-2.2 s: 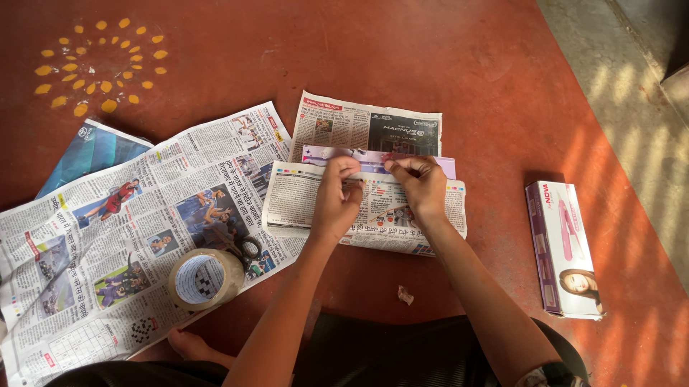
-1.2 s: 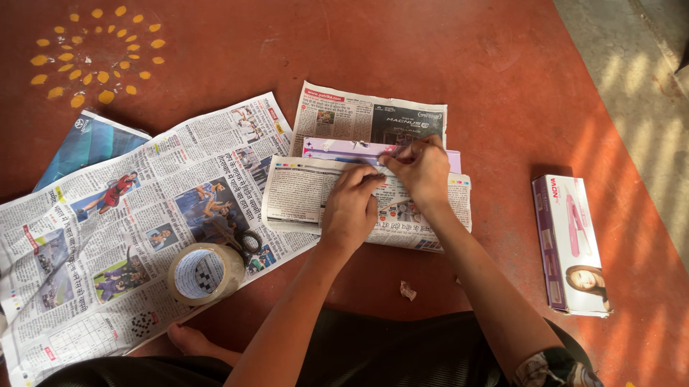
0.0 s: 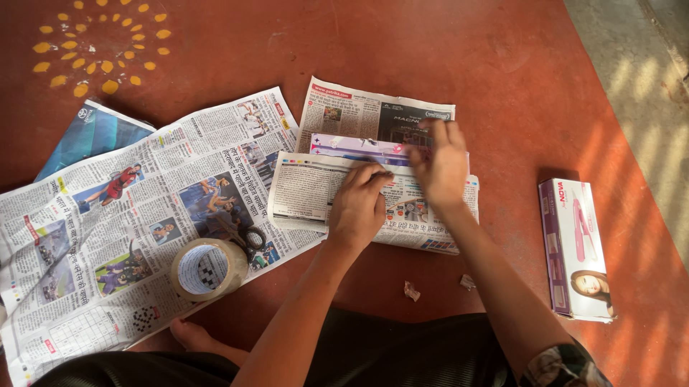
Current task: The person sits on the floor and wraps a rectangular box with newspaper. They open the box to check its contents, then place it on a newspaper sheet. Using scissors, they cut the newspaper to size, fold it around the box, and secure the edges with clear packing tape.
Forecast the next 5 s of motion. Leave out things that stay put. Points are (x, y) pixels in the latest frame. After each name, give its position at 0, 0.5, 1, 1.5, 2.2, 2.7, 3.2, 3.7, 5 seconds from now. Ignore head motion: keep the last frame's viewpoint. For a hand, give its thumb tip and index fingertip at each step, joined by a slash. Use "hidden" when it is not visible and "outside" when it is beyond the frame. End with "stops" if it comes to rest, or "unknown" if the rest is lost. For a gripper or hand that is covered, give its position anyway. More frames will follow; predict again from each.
folded newspaper sheet with black advert: (375, 172) (373, 172) (374, 171) (374, 168) (385, 174) (376, 191) (386, 166) (382, 196) (384, 198)
left hand: (377, 192)/(390, 178) (375, 193)/(384, 175) (356, 165)/(352, 134) (366, 181)/(349, 146) (326, 130)/(318, 112) (324, 112)/(300, 99) (317, 91)/(309, 94) (306, 145)/(303, 139) (401, 213)/(392, 167)
right hand: (411, 146)/(424, 126) (391, 175)/(400, 126) (420, 150)/(430, 120) (387, 189)/(395, 149) (481, 134)/(499, 126) (443, 132)/(456, 130) (486, 128)/(487, 120) (482, 180)/(479, 170) (458, 205)/(466, 190)

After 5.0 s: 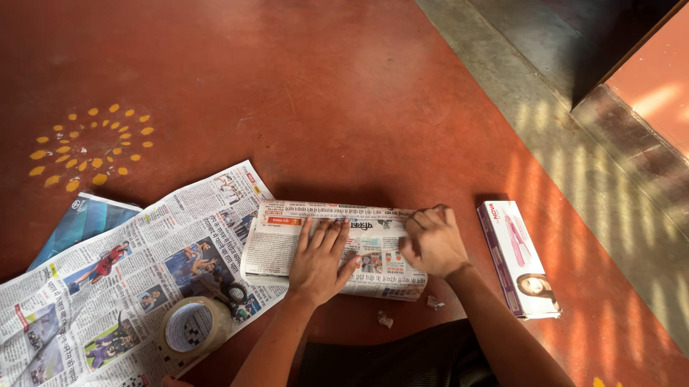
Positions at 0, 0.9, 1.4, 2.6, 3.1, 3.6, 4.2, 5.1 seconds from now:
folded newspaper sheet with black advert: (340, 247) (344, 249) (344, 258) (351, 259) (347, 254) (349, 264) (347, 268) (345, 256)
left hand: (358, 258)/(343, 219) (361, 280)/(343, 234) (355, 288)/(341, 242) (358, 320)/(362, 264) (359, 318)/(361, 261) (354, 321)/(359, 264) (316, 297)/(312, 262) (207, 329)/(215, 308)
right hand: (407, 242)/(410, 227) (365, 287)/(354, 232) (376, 266)/(367, 233) (356, 246)/(368, 217) (370, 210)/(363, 208) (385, 241)/(368, 231) (371, 263)/(362, 242) (228, 350)/(228, 299)

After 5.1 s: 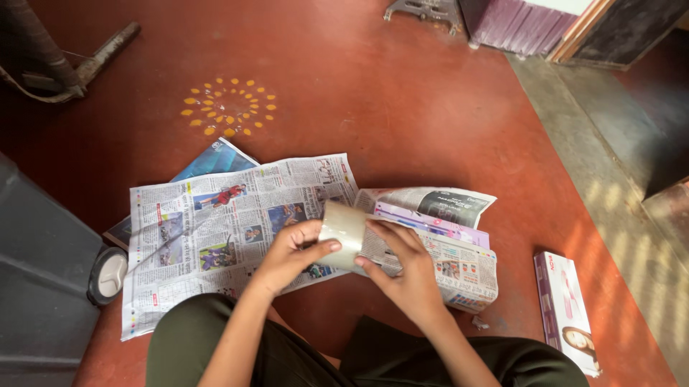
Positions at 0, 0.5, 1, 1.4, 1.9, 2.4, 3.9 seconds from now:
roll of clear packing tape: (342, 235) (339, 241) (347, 244) (349, 241) (350, 242) (350, 244) (315, 265)
left hand: (334, 248)/(338, 237) (342, 259)/(347, 238) (354, 259)/(349, 241) (355, 252)/(352, 235) (357, 253)/(354, 235) (358, 256)/(351, 241) (320, 239)/(313, 235)
right hand: (362, 260)/(372, 223) (351, 247)/(351, 234) (362, 240)/(364, 234) (360, 238)/(367, 204) (368, 236)/(371, 231) (361, 238)/(368, 230) (321, 238)/(322, 230)

